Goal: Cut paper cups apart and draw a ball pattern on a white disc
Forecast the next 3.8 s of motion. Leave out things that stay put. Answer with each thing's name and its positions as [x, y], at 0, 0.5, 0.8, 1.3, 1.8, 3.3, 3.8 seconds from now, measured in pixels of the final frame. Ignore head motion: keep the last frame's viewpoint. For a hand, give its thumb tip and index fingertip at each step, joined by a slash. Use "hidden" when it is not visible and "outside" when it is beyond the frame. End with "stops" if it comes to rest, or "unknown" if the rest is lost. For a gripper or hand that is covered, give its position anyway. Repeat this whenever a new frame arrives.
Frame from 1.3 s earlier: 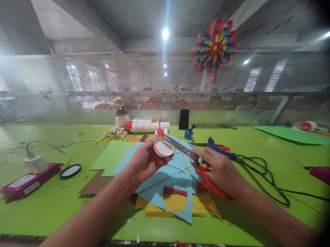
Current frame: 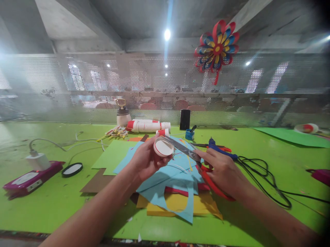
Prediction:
white paper cup bottom disc: [163, 147] [162, 147] [162, 147] [160, 146] [161, 147] [168, 142] [170, 143]
left hand: [162, 136]/[166, 141] [161, 135]/[167, 143] [160, 136]/[166, 144] [162, 136]/[165, 145] [163, 138]/[166, 147] [178, 150]/[170, 134] [177, 154]/[171, 135]
right hand: [202, 163]/[193, 152] [202, 164]/[194, 152] [202, 164]/[193, 153] [201, 163]/[193, 153] [203, 164]/[193, 155] [202, 160]/[196, 154] [202, 161]/[201, 155]

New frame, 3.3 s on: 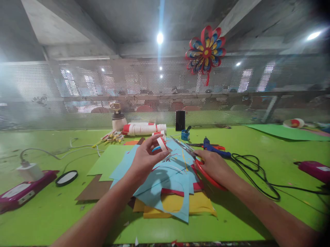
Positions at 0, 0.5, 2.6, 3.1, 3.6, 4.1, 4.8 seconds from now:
white paper cup bottom disc: [161, 144] [164, 146] [141, 145] [143, 146] [148, 147] [155, 160] [159, 166]
large scissors with red and yellow handles: [196, 159] [197, 158] [209, 193] stops
left hand: [171, 152]/[164, 136] [171, 155]/[164, 138] [139, 142]/[143, 142] [139, 141]/[145, 143] [145, 143]/[148, 144] [155, 154]/[161, 153] [169, 157]/[169, 157]
right hand: [196, 160]/[191, 155] [197, 161]/[196, 155] [195, 197]/[202, 194] unknown

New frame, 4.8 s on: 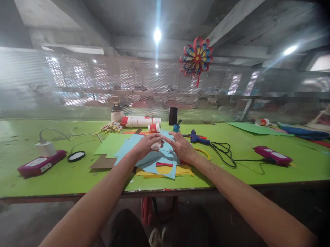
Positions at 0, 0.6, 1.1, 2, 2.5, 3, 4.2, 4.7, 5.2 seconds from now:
white paper cup bottom disc: [156, 145] [154, 147] hidden hidden [148, 134] [150, 134] [163, 157] stops
large scissors with red and yellow handles: [199, 152] [199, 152] [199, 152] [186, 152] [187, 150] [187, 151] [186, 143] stops
right hand: [174, 146]/[162, 138] [174, 146]/[161, 140] [175, 141]/[174, 133] [188, 150]/[188, 147] [187, 152]/[187, 149] [188, 152]/[189, 150] [174, 154]/[172, 154] unknown

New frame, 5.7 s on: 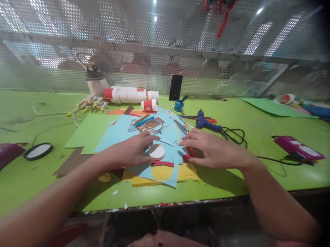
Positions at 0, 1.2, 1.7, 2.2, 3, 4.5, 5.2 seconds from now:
white paper cup bottom disc: [157, 152] [149, 148] [149, 148] [152, 149] [152, 149] hidden hidden
light blue paper sheet with round cutout: [165, 152] [165, 152] [165, 152] [165, 146] [166, 143] [158, 151] [158, 151]
left hand: [155, 160]/[161, 142] [156, 153]/[153, 146] [154, 153]/[156, 142] [161, 161]/[162, 151] [155, 153]/[157, 153] [158, 157]/[156, 154] [159, 160]/[155, 154]
right hand: [188, 159]/[181, 150] [184, 157]/[180, 160] [181, 159]/[180, 158] [180, 149]/[175, 151] [190, 145]/[177, 141] [175, 145]/[174, 149] [160, 89]/[162, 88]

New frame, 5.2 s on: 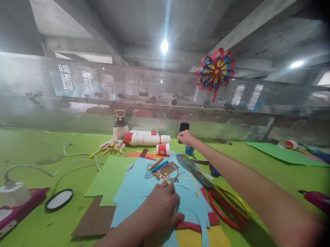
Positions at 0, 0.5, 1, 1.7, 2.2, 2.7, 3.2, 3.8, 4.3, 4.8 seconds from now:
cut-open red and white paper cup: [167, 139] [167, 139] [171, 145] [186, 167] [185, 181] [187, 182] [196, 176] [197, 184] [197, 184] [189, 178]
left hand: [182, 219]/[176, 209] [183, 225]/[177, 208] [183, 222]/[177, 209] [176, 172]/[178, 171] [185, 181]/[183, 182] [183, 180]/[186, 184] [183, 183]/[189, 195] [188, 189]/[202, 204] [190, 188]/[203, 206] [184, 179]/[186, 191]
right hand: [174, 136]/[175, 135] [166, 134]/[168, 133] unknown

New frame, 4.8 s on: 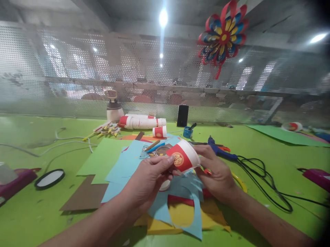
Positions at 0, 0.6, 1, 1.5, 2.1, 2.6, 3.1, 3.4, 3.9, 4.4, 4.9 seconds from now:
left hand: [176, 156]/[178, 168] [177, 161]/[178, 165] [178, 159]/[184, 164] [181, 163]/[188, 169] [178, 163]/[195, 179] [177, 161]/[192, 175] [178, 161]/[191, 174] [176, 160]/[186, 168] [174, 158]/[180, 160] [182, 162]/[184, 173] [185, 173]/[191, 174]
right hand: [197, 167]/[185, 163] [193, 158]/[187, 161] [196, 159]/[190, 163] [198, 155]/[192, 150] [200, 154]/[193, 149] [200, 157]/[193, 146] [201, 158]/[192, 147] [200, 160]/[190, 150] [198, 162]/[189, 155] [200, 165]/[192, 158] [202, 170]/[195, 167]

